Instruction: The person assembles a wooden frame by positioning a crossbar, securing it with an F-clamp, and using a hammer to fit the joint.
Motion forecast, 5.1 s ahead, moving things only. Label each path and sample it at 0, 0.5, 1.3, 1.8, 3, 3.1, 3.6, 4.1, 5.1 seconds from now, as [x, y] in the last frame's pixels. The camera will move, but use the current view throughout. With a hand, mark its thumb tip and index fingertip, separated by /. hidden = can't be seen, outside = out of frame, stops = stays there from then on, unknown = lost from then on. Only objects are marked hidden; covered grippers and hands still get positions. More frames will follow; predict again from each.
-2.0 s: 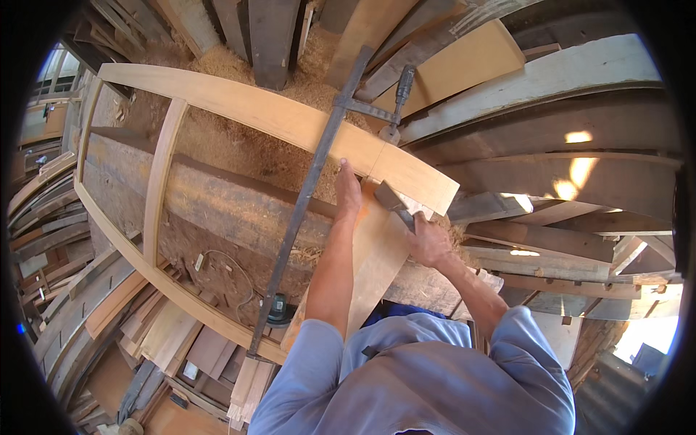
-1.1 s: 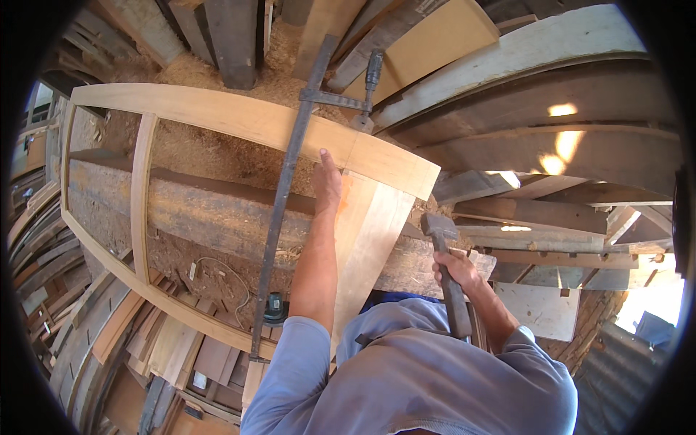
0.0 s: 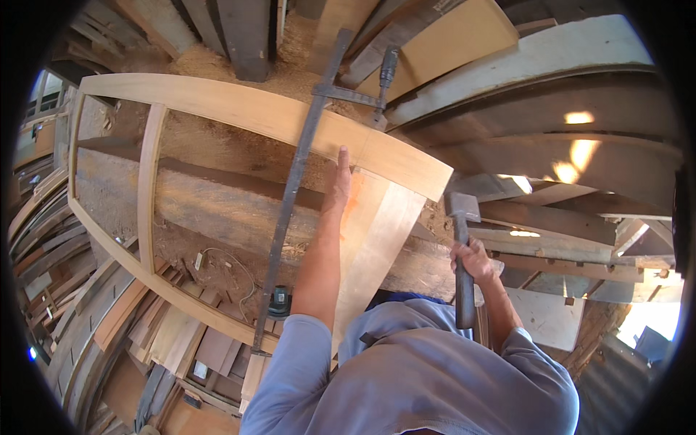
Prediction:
hammer with a square metal head: [463, 245] [434, 258] [414, 262] [414, 262] [425, 272] [432, 279] [385, 290] [384, 279] [370, 373]
long metal F-clamp: [294, 183] [294, 183] [305, 172] [313, 179] [298, 186] stops
light wooden frame with crossbars: [370, 239] [368, 242] [376, 237] [378, 240] [356, 245] [356, 245] [349, 260] [353, 249] [333, 291]
left hand: [352, 154]/[346, 159] [360, 163]/[351, 167] [341, 157]/[353, 173] [343, 156]/[356, 176] [319, 277]/[288, 275] [302, 310]/[275, 317] [322, 343]/[313, 341] [334, 343]/[335, 336] [289, 345]/[286, 330]
right hand: [453, 244]/[454, 249] [428, 282]/[440, 267] [388, 57]/[374, 58] [379, 62]/[383, 67] [427, 284]/[430, 271] [431, 286]/[435, 273] [393, 265]/[400, 256] [393, 252]/[406, 246] [384, 327]/[382, 328]

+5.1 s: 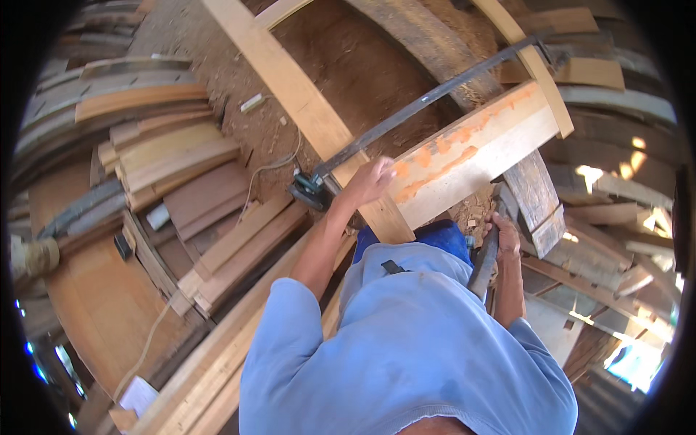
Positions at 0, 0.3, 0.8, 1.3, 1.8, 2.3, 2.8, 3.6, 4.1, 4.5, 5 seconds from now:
hammer with a square metal head: [493, 239] [462, 263] [462, 265] [451, 248] [456, 250] [468, 241] [493, 244] [529, 198] hidden hidden hidden
left hand: [395, 174]/[391, 163] [409, 166]/[392, 158] [387, 191]/[391, 168] [382, 191]/[386, 157] [382, 191]/[386, 158] [384, 190]/[388, 159] [405, 165]/[388, 151] [389, 192]/[381, 171] [425, 212]/[397, 202] [417, 218]/[400, 199] [359, 220]/[358, 208]
right hand: [498, 211]/[491, 215] [467, 244]/[460, 243] [465, 245]/[460, 244] [455, 225]/[450, 225] [459, 226]/[454, 226] [470, 216]/[465, 217] [498, 219]/[491, 224] [518, 183]/[526, 172] [487, 148]/[499, 135] [480, 145]/[495, 138] [401, 187]/[395, 158]

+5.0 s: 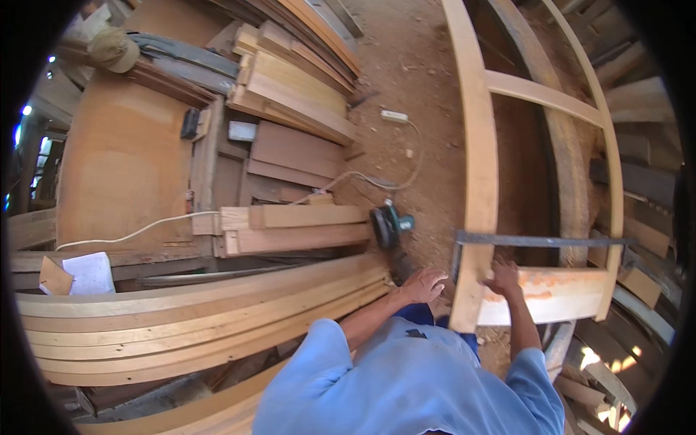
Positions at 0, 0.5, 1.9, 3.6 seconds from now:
left hand: [441, 290]/[445, 279] [361, 284]/[358, 287] [392, 278]/[392, 273] [354, 169]/[357, 173]
right hand: [482, 285]/[491, 261] [492, 278]/[497, 268] [487, 277]/[493, 266] [458, 149]/[458, 153]

